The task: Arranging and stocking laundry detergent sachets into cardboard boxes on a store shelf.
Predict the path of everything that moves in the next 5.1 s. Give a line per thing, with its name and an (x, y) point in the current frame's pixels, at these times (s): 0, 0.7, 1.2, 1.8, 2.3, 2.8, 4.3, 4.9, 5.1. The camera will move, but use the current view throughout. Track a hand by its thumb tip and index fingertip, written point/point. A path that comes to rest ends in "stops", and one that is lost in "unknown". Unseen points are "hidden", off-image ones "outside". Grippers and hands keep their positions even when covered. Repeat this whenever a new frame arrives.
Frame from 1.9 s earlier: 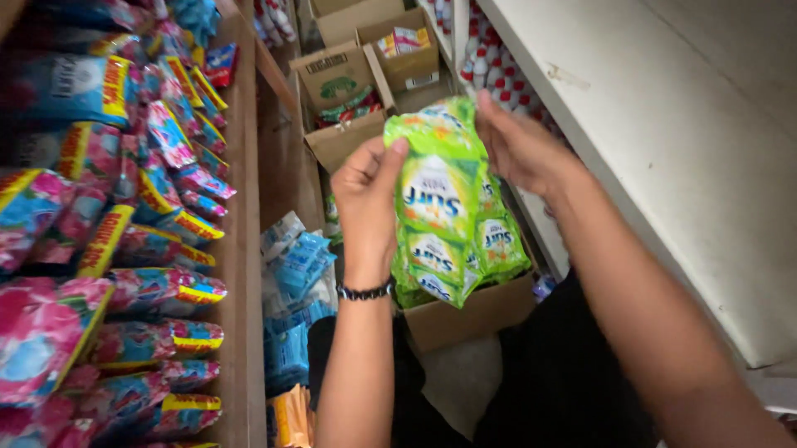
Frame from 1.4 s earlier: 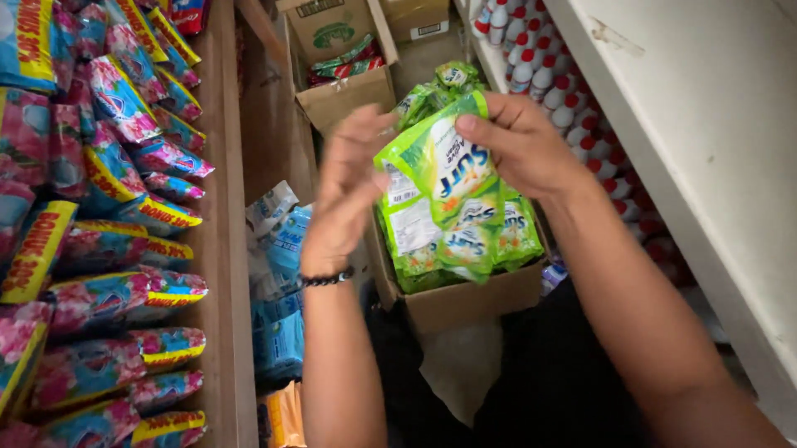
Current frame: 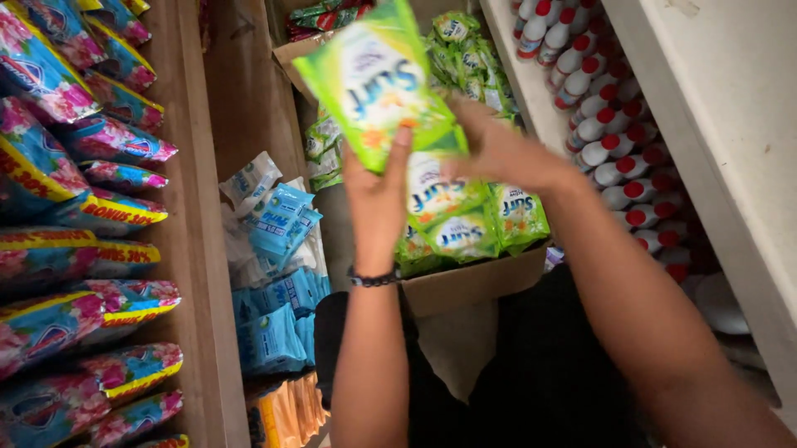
green Surf sachet strip: (405, 137) (330, 158) (397, 137) (456, 177) (441, 183) (420, 201) (417, 247) stops
green Surf sachet strip: (324, 159) (324, 159) (324, 159) (324, 159) (324, 159) (324, 159) (336, 201) (330, 198) (327, 171)
left hand: (409, 132)/(393, 110) (230, 121)/(196, 110) (405, 149)/(383, 121) (356, 173)/(404, 123) (368, 156)/(367, 150) (405, 188)/(385, 146) (341, 221)/(337, 223) (337, 217)/(334, 210) (333, 193)/(336, 184)
right hand: (432, 168)/(429, 128) (489, 195)/(466, 161) (488, 107)/(452, 113) (482, 180)/(460, 145) (479, 148)/(475, 177) (436, 260)/(428, 227) (373, 183)/(364, 181) (367, 204)/(361, 196) (358, 197)/(351, 166)

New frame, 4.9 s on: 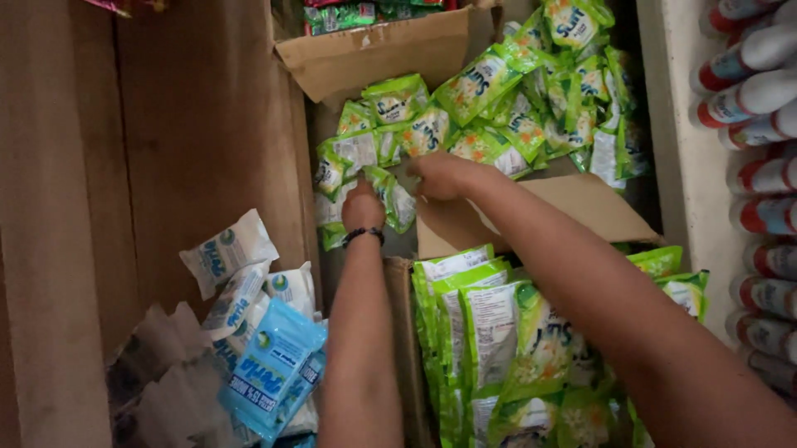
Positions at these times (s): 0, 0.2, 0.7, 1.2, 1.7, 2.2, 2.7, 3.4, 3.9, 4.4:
green Surf sachet strip: (380, 199) (396, 180) hidden hidden hidden hidden hidden hidden hidden hidden
left hand: (370, 194)/(365, 181) (377, 176)/(383, 161) unknown
right hand: (419, 192)/(410, 176) (414, 188)/(409, 136) unknown

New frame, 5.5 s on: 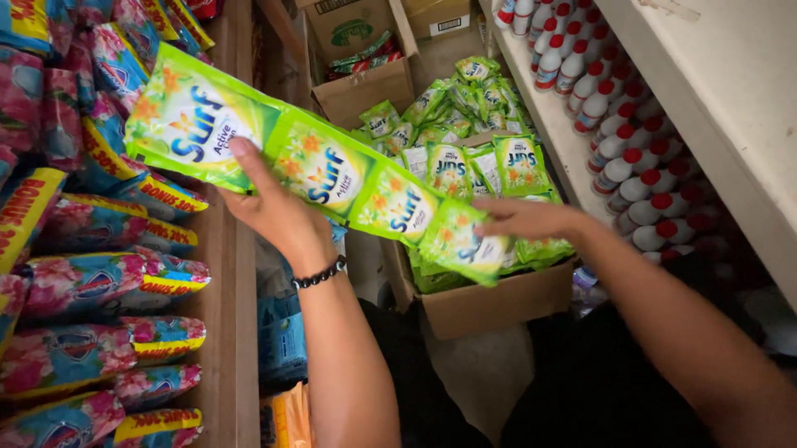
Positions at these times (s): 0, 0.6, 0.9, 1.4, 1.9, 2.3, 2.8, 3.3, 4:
green Surf sachet strip: (324, 172) (413, 160) (467, 135) (488, 140) (432, 168) (472, 180) (478, 214) stops
left hand: (237, 145)/(229, 127) (369, 130)/(363, 113) (451, 165)/(450, 137) (426, 180)/(419, 144) (411, 145)/(431, 140) (456, 159)/(453, 149) (488, 206)/(486, 173) (486, 217)/(473, 183) (467, 234)/(425, 211)
right hand: (474, 232)/(460, 219) (505, 177)/(493, 143) (488, 119)/(498, 83) (500, 127)/(508, 96) (529, 223)/(494, 218) (528, 246)/(506, 240) (503, 237)/(508, 223) (489, 227)/(519, 182) (499, 222)/(532, 172)

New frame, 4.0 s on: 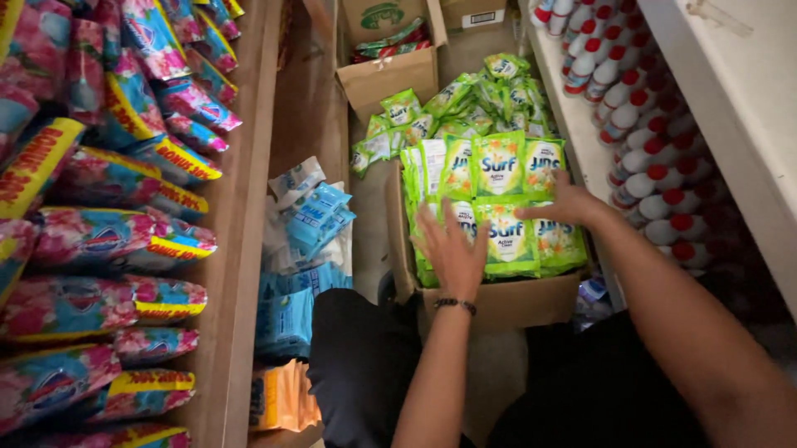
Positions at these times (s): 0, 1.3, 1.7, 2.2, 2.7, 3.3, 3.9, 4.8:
green Surf sachet strip: (458, 193) (458, 193) (458, 193) (458, 193) (451, 221) (447, 246) (422, 231) (390, 191)
green Surf sachet strip: (503, 203) (503, 203) (503, 203) (503, 203) (493, 237) (493, 272) (464, 255) (420, 215)
cardboard box of green Surf sachets: (489, 224) (489, 224) (489, 224) (483, 230) (479, 239) (476, 260) (454, 242) (423, 203)
left hand: (491, 225)/(449, 196) (427, 241)/(388, 242) (426, 242)/(388, 243) (423, 294)/(398, 316) (442, 309)/(456, 306) (451, 339)/(459, 333) (434, 317)/(439, 309) (384, 264)/(389, 258)
right hand: (521, 217)/(560, 170) (515, 218)/(522, 204) (512, 219)/(516, 207) (551, 178)/(542, 208) (533, 236)/(525, 222) (530, 256)/(541, 228) (518, 242)/(519, 222) (476, 223)/(467, 213)

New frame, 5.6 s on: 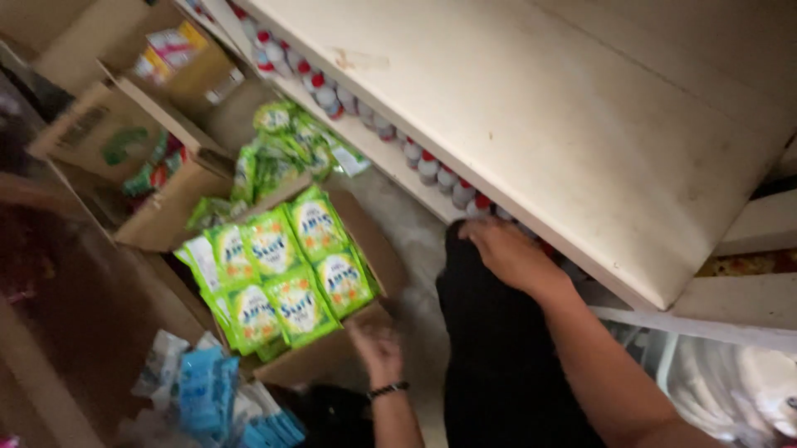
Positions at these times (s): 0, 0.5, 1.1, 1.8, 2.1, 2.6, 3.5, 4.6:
green Surf sachet strip: (249, 174) (249, 174) (249, 174) (249, 174) (249, 174) (249, 174) (267, 170) (197, 129)
left hand: (350, 322)/(371, 316) (398, 317)/(408, 318) (405, 313)/(413, 320) (404, 321)/(399, 327) (406, 325)/(402, 347) (288, 297)/(264, 293) (283, 196)/(280, 195) (242, 147)/(214, 136)
right hand: (471, 232)/(463, 230) (534, 254)/(504, 240) (534, 240)/(528, 231) (506, 244)/(516, 230) (506, 233)/(520, 214) (445, 246)/(449, 233) (340, 172)/(338, 173) (200, 140)/(204, 136)

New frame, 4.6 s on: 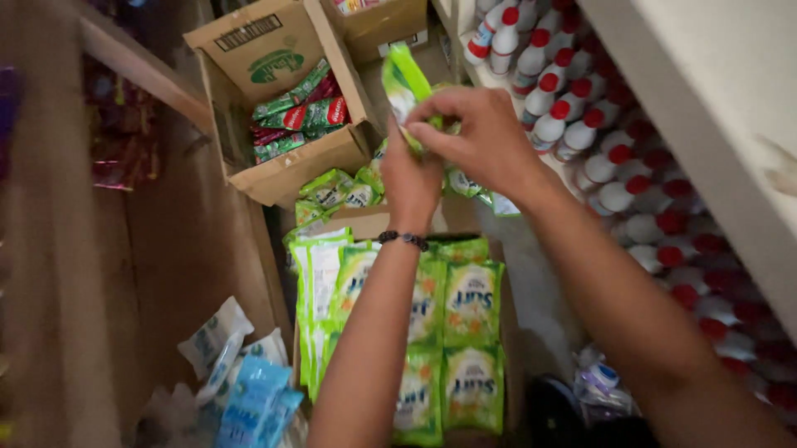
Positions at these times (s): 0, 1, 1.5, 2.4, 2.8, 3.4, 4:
green Surf sachet strip: (411, 102) outside outside outside (484, 410) (356, 381) (339, 435)
left hand: (443, 141)/(412, 109) (285, 444)/(292, 365) (313, 398)/(340, 344) outside/(460, 412) (523, 437)/(489, 377) outside/(330, 384) (209, 369)/(191, 330)
right hand: (418, 128)/(420, 120) (590, 393)/(585, 377) (479, 436)/(448, 362) (532, 382)/(529, 357) (509, 421)/(497, 341) (489, 399)/(460, 352) (541, 407)/(507, 352)

